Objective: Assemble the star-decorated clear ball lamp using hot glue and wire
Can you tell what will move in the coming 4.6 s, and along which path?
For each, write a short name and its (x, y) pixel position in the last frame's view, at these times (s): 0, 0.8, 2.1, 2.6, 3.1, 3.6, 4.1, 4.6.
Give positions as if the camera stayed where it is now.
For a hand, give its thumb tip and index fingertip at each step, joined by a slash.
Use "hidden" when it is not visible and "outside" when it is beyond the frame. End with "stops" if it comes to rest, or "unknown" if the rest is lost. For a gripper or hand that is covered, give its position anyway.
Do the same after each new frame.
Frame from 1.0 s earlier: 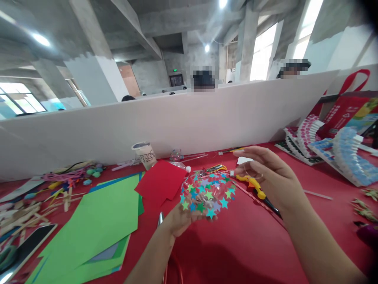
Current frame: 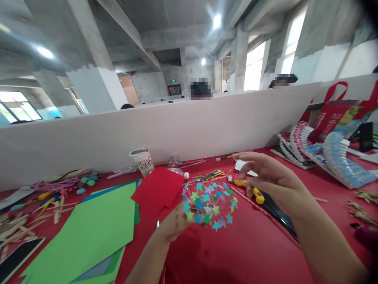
star-decorated clear plastic bottle-top lamp: (210, 204) (204, 202) (185, 177) (196, 188) (202, 194) (189, 178) (186, 182) (183, 181)
left hand: (194, 213)/(199, 202) (199, 214)/(200, 198) (198, 193)/(200, 185) (191, 192)/(194, 188) (190, 199)/(190, 191) (199, 193)/(200, 191) (198, 194)/(197, 191) (194, 193)/(195, 191)
right hand: (251, 177)/(241, 160) (285, 193)/(275, 207) (201, 196)/(204, 186) (204, 192)/(204, 186) (208, 192)/(204, 188) (204, 192)/(201, 189) (204, 194)/(202, 190) (205, 199)/(204, 196)

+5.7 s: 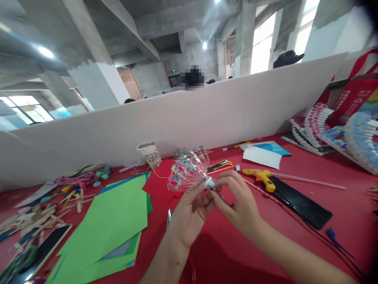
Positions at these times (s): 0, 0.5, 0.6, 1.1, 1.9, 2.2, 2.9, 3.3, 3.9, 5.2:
star-decorated clear plastic bottle-top lamp: (190, 173) (187, 169) (187, 169) (199, 175) (192, 167) (193, 168) (191, 164) (178, 159) (173, 157) (180, 158)
yellow hot glue gun: (262, 176) (262, 176) (262, 176) (263, 175) (230, 167) (231, 167) (231, 167) (246, 159) (268, 212) hidden
left hand: (204, 185)/(206, 182) (201, 183)/(201, 179) (201, 183)/(203, 179) (213, 197)/(221, 191) (206, 184)/(207, 176) (206, 183)/(208, 177) (204, 181)/(206, 176) (187, 179)/(193, 178) (179, 182)/(185, 180) (187, 187)/(194, 182)
right hand: (217, 192)/(215, 191) (227, 178)/(226, 178) (239, 175)/(240, 172) (262, 176)/(263, 173) (215, 181)/(217, 175) (214, 181)/(217, 171) (215, 180)/(219, 171) (241, 169)/(238, 173) (246, 220)/(244, 204) unknown

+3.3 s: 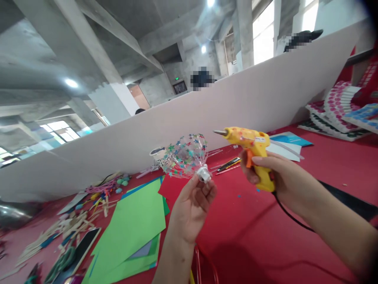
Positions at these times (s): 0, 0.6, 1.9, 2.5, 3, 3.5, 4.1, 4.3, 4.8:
yellow hot glue gun: (253, 147) (280, 196) hidden (280, 193) stops
left hand: (198, 176)/(203, 175) (189, 179)/(195, 176) (197, 182)/(203, 177) stops
right hand: (251, 160)/(249, 164) (262, 212)/(259, 196) unknown

